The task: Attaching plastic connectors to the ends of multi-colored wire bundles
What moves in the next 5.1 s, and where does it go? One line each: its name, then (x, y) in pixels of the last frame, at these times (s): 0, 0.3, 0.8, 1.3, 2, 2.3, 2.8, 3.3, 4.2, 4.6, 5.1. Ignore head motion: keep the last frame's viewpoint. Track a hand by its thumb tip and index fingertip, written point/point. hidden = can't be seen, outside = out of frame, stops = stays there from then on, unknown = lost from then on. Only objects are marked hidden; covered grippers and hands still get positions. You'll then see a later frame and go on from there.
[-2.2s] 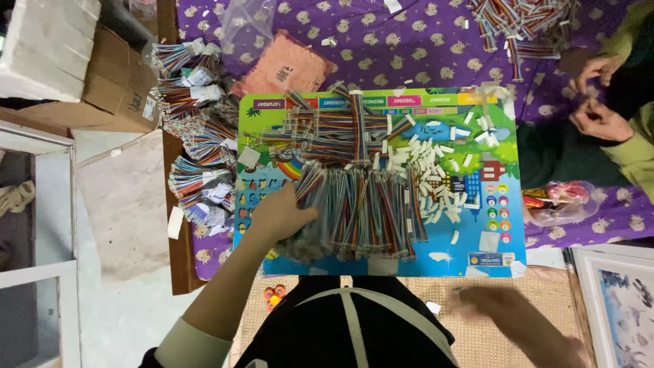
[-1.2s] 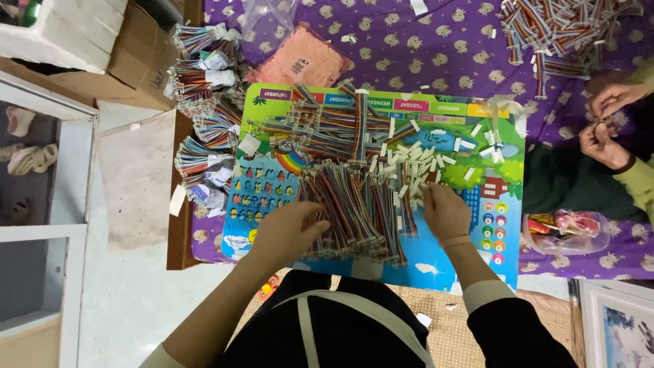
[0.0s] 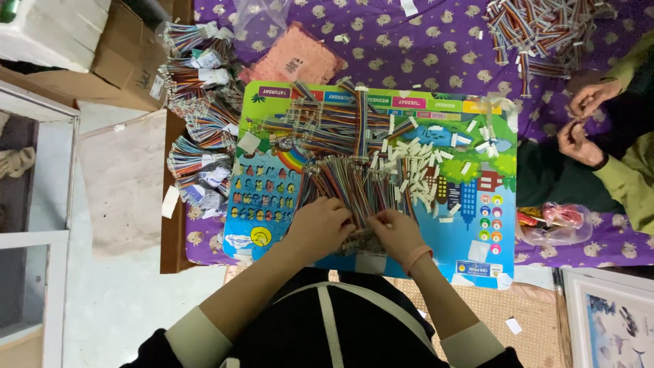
handful of white plastic connectors: hidden hidden hidden hidden (334, 257) (335, 281) hidden hidden (319, 267) (311, 265) hidden
multi-colored wire ribbon: hidden hidden hidden (347, 200) (338, 197) (341, 200) (334, 179) (307, 190) (307, 185) (306, 180) (306, 191)
left hand: (353, 225)/(349, 218) (350, 231)/(347, 220) (352, 230)/(348, 223) (349, 230)/(349, 218) (317, 202)/(341, 216) (301, 192)/(348, 215) (334, 220)/(349, 226) (331, 223)/(322, 243) (311, 192)/(326, 206) (309, 190)/(318, 200) (298, 149)/(318, 154)
right hand: (369, 217)/(373, 220) (368, 223)/(373, 225) (368, 225)/(371, 232) (362, 231)/(360, 247) (344, 225)/(347, 230) (347, 253)/(347, 270) (344, 232)/(341, 242) (336, 236)/(333, 241) (333, 235)/(336, 248) (333, 236)/(332, 250) (327, 242)/(319, 247)

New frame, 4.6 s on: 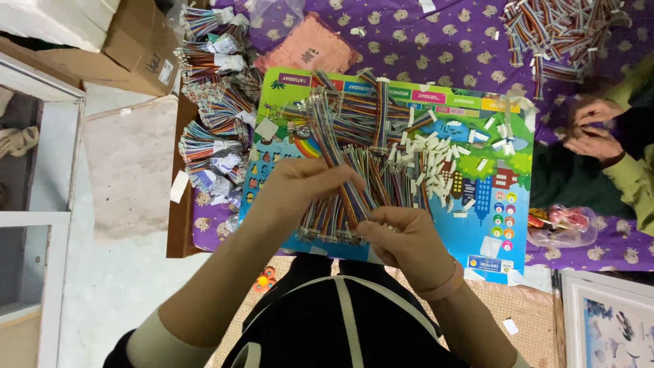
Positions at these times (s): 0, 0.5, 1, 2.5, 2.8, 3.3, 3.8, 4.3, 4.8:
handful of white plastic connectors: (389, 228) hidden hidden (382, 210) (384, 203) (382, 209) (381, 215) (380, 222) (381, 225)
multi-colored wire ribbon: (338, 164) (337, 174) (322, 216) (328, 260) (317, 266) (323, 267) (308, 279) (284, 274) (280, 276)
white plastic connector: hidden hidden hidden hidden (360, 193) (352, 208) (352, 219) (335, 220) (335, 224)
left hand: (344, 172)/(351, 183) (337, 129)/(354, 136) (352, 169)/(348, 188) (338, 209)/(344, 206) (326, 220)/(334, 218) (347, 234)/(357, 232) (346, 249)/(352, 248) (323, 257)/(325, 251) (320, 258)/(325, 251)
right hand: (360, 221)/(358, 235) (352, 227)/(343, 232) (347, 145)/(338, 147) (339, 173)/(345, 206) (363, 186)/(343, 187) (357, 211)/(346, 211) (349, 215)/(335, 218) (341, 216)/(330, 215) (342, 221)/(330, 221)

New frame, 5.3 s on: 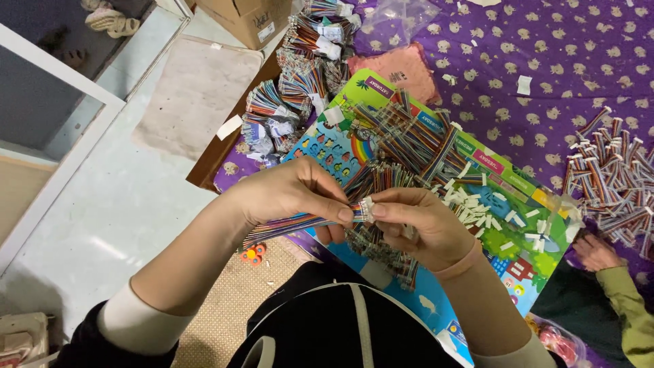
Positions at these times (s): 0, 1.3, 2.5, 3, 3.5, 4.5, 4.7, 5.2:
handful of white plastic connectors: (409, 230) (405, 230) hidden (400, 213) hidden hidden hidden (417, 264)
multi-colored wire ribbon: (302, 221) (302, 224) (303, 226) (353, 211) (346, 200) (409, 142) stops
white plastic connector: (368, 209) (366, 207) (362, 201) (366, 208) (365, 200) (445, 140) stops
left hand: (350, 223)/(355, 221) (352, 216)/(353, 219) (355, 206)/(358, 214) (352, 215)/(353, 231) (350, 204)/(349, 219) (383, 217)/(378, 214) (377, 227)/(374, 225) (396, 201)/(414, 216)
right hand: (376, 206)/(362, 203) (372, 207)/(362, 205) (365, 204)/(357, 203) (366, 200)/(361, 203) (370, 202)/(362, 204) (402, 227)/(407, 235) (383, 238)/(395, 241) (397, 229)/(398, 242)

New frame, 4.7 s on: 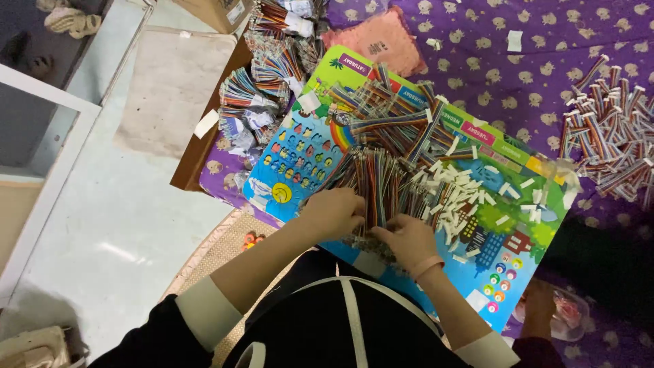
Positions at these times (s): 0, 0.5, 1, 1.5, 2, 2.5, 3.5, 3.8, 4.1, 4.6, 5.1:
handful of white plastic connectors: hidden (405, 255) (379, 235) (350, 238) hidden hidden hidden (329, 212) (338, 215) hidden hidden
multi-colored wire ribbon: hidden (375, 182) (344, 163) (315, 153) (282, 167) (276, 187) (274, 237) (274, 237) (281, 240) (278, 236) (274, 244)
left hand: (363, 218)/(359, 215) (374, 194)/(396, 208) (335, 196)/(351, 196) (328, 220)/(343, 206) (281, 158)/(300, 156) (256, 146)/(272, 145) (300, 195)/(302, 211) (295, 197)/(303, 196) (298, 201)/(305, 204) stops
right hand: (371, 226)/(385, 228) (381, 220)/(383, 233) (357, 210)/(343, 212) (322, 197)/(324, 233) (309, 226)/(320, 248) (309, 236)/(306, 245) (292, 168)/(292, 184) (288, 165)/(299, 201) (303, 173)/(296, 183) (308, 174)/(298, 187) (306, 177)/(307, 206)

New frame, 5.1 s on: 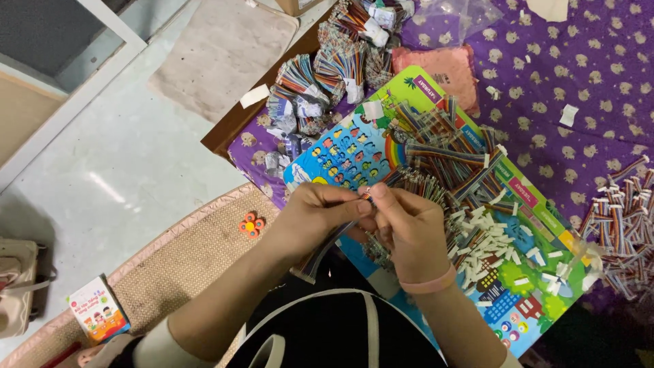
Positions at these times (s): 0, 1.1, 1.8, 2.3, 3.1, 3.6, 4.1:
handful of white plastic connectors: hidden hidden (429, 264) (430, 268) (424, 252) (421, 242) (412, 240)
multi-colored wire ribbon: (329, 240) (325, 260) (317, 246) (315, 244) (313, 246) (319, 246) (361, 228)
left hand: (372, 209)/(375, 214) (373, 252)/(379, 256) (371, 251)/(372, 253) (372, 249)/(374, 251) (370, 243)/(370, 250) (373, 240)/(364, 257) (372, 237)/(359, 257)
right hand: (379, 187)/(369, 215) (383, 233)/(367, 227) (394, 239)/(378, 233) (393, 239)/(378, 234) (386, 234)/(375, 231) (389, 235)/(384, 235) (383, 232)/(376, 228)

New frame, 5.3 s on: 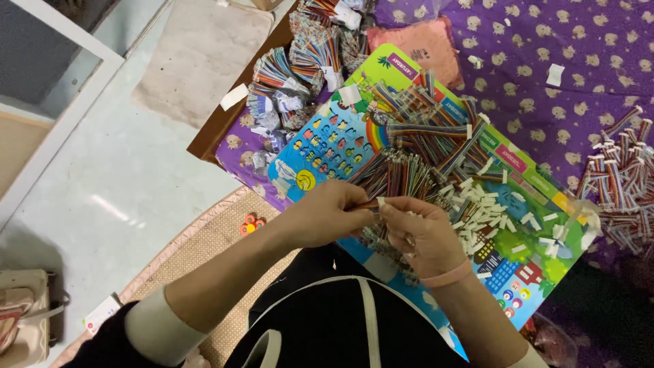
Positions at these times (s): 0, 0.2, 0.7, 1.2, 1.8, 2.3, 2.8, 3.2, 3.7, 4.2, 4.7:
handful of white plastic connectors: (407, 237) (410, 238) (474, 198) (379, 254) (427, 265) hidden hidden hidden hidden hidden (385, 217)
multi-colored wire ribbon: (362, 206) (362, 204) (426, 133) stops
multi-colored wire ribbon: hidden hidden hidden (352, 206) (411, 183) (357, 165) (335, 184) (322, 223) (314, 242) (304, 240) (300, 254)
white plastic connector: (381, 203) (381, 200) (467, 132) stops
left hand: (372, 212)/(367, 229) (372, 211)/(367, 228) (352, 225)/(345, 206) (360, 232)/(351, 209) (374, 208)/(395, 227) (371, 223)/(379, 214) (333, 163)/(344, 163) (346, 180)/(356, 193) (340, 206)/(349, 213) (345, 203)/(346, 205) (339, 228)/(343, 231)
right hand: (386, 207)/(376, 206) (386, 203)/(376, 203) (476, 165)/(469, 167) (359, 217)/(347, 233) (403, 233)/(409, 251) (368, 234)/(372, 254) (360, 248)/(361, 268) (378, 198)/(375, 224) (342, 174)/(334, 182) (352, 179)/(345, 176) (372, 196)/(361, 186)

